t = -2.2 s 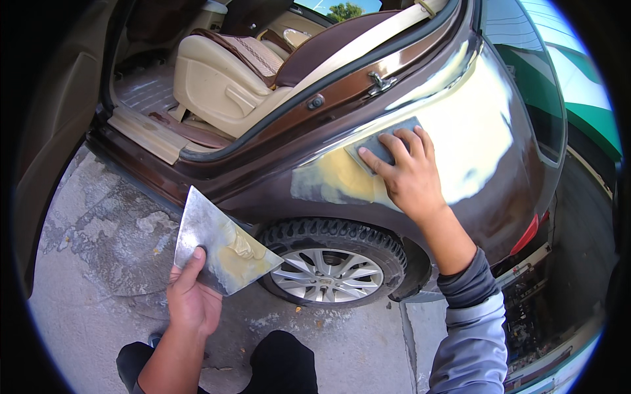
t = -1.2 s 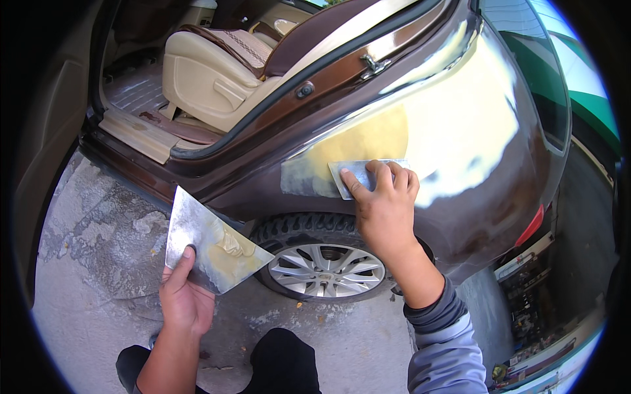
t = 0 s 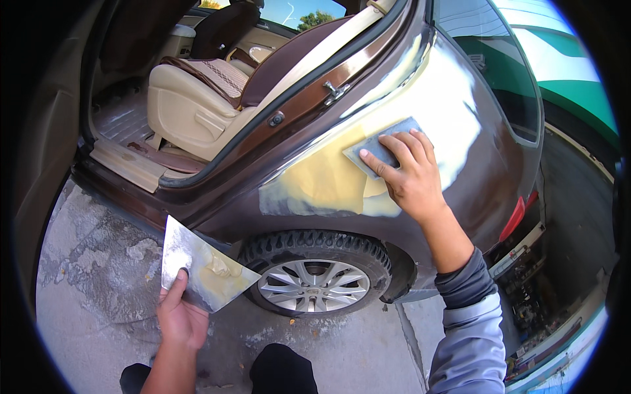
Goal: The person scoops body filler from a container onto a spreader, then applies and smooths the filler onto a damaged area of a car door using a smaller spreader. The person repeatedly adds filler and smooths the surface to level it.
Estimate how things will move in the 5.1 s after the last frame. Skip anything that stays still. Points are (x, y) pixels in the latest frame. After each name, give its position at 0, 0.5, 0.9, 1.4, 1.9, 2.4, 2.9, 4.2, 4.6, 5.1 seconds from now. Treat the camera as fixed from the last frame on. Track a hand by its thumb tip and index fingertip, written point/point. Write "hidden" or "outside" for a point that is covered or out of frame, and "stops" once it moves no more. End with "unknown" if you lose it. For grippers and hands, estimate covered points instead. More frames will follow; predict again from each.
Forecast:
small metal filler spreader: (383, 147) (380, 131) (378, 132) (369, 163) (359, 200) (355, 224) (414, 166) (407, 116) (398, 143) (382, 186)
right hand: (389, 170)/(364, 152) (388, 149)/(363, 135) (386, 150)/(362, 137) (377, 181)/(356, 163) (359, 217)/(344, 197) (356, 242)/(342, 222) (417, 188)/(400, 166) (413, 135)/(393, 120) (406, 162)/(387, 141) (382, 203)/(370, 183)

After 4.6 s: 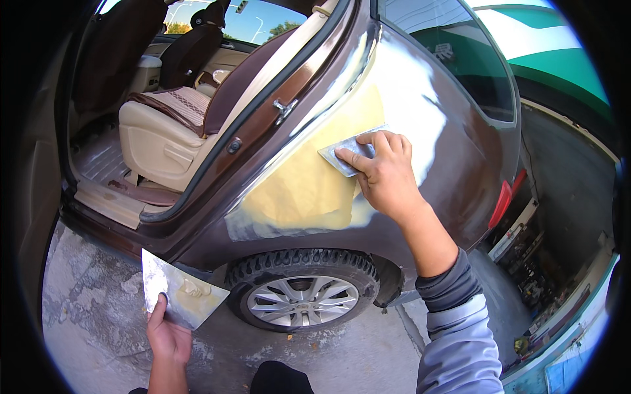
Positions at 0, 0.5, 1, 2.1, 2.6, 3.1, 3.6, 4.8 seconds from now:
large metal filler spreader: (178, 291) (177, 292) (180, 295) (269, 271) (212, 278) (205, 274) (199, 269) (195, 269)
small metal filler spreader: (354, 151) (345, 198) (335, 232) (338, 278) (386, 106) (376, 93) (370, 101) (354, 190)
left hand: (159, 294)/(165, 282) (157, 296)/(165, 283) (161, 299)/(166, 285) (252, 306)/(243, 268) (187, 281)/(197, 264) unknown
right hand: (366, 169)/(341, 151) (348, 214)/(332, 196) (331, 250)/(319, 228) (345, 287)/(342, 269) (394, 127)/(368, 114) (384, 111)/(358, 105) (383, 117)/(358, 109) (357, 208)/(342, 186)

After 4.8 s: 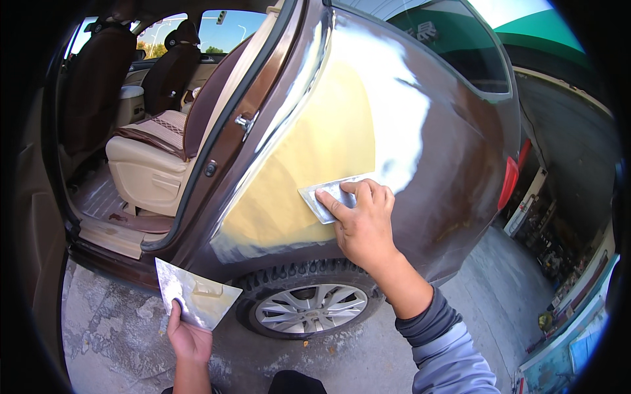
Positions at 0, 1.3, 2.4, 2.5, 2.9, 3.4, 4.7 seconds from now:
small metal filler spreader: (336, 197) (386, 160) (351, 71) (348, 74) (346, 97) (343, 148) (352, 247)
right hand: (343, 216)/(322, 195) (398, 182)/(388, 156) (362, 88)/(346, 71) (363, 90)/(346, 73) (361, 113)/(341, 93) (357, 167)/(333, 142) (358, 266)/(340, 249)

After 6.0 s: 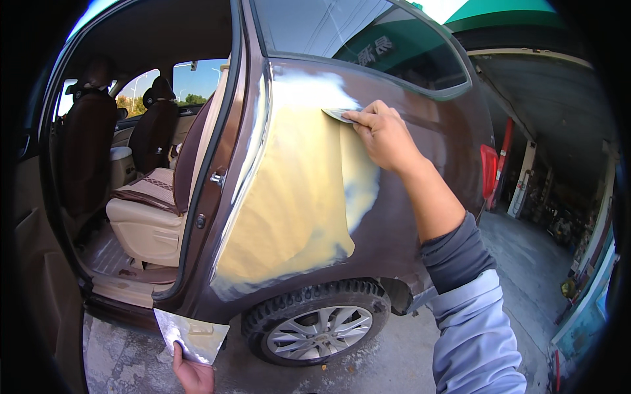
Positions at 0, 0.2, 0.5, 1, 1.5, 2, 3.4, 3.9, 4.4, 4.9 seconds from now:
small metal filler spreader: (346, 115) (343, 126) (342, 150) (337, 205) (329, 245) (328, 273) (374, 116) (374, 134) (367, 170) (360, 212)
right hand: (358, 126)/(344, 118) (356, 137)/(342, 126) (354, 164)/(337, 150) (347, 219)/(331, 206) (335, 261)/(319, 246) (333, 291)/(318, 276) (385, 126)/(373, 117) (383, 147)/(370, 134) (380, 186)/(366, 168) (368, 228)/(356, 210)

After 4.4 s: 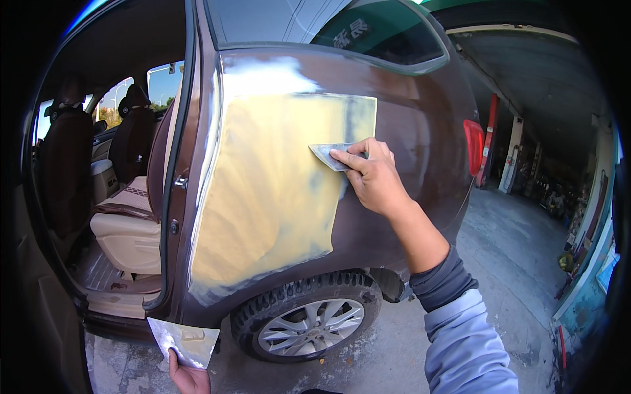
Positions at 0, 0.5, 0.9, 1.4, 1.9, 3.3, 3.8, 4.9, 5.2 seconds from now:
large metal filler spreader: (182, 342) (183, 342) (183, 343) (208, 341) (242, 338) (220, 375) (214, 378) (217, 375) (218, 374)
small metal filler spreader: (336, 156) (333, 202) (328, 230) (323, 263) (370, 281) (392, 113) (376, 101) (373, 177) (373, 199)
right hand: (353, 171)/(334, 153) (344, 217)/(327, 200) (336, 246)/(320, 230) (331, 278)/(314, 263) (391, 282)/(381, 263) (403, 121)/(392, 108) (388, 107)/(375, 102) (385, 190)/(370, 174) (379, 214)/(365, 197)

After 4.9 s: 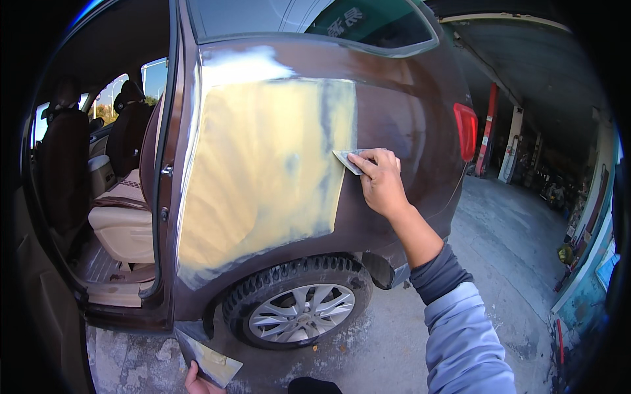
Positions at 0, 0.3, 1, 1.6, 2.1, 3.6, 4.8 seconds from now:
large metal filler spreader: (207, 360) (208, 358) (209, 359) (214, 353) (204, 356) (199, 334) (90, 106)
small metal filler spreader: (355, 160) (355, 182) (346, 231) (356, 265) (287, 344) (272, 351) outside
left hand: (191, 362)/(198, 349) (192, 361)/(199, 348) (193, 362)/(199, 349) (195, 360)/(200, 343) (190, 372)/(185, 352) (187, 347)/(184, 327) (67, 104)/(89, 107)
right hand: (368, 173)/(351, 157) (362, 197)/(347, 180) (347, 246)/(335, 231) (362, 263)/(355, 252) (291, 348)/(275, 335) (276, 357)/(272, 339) outside

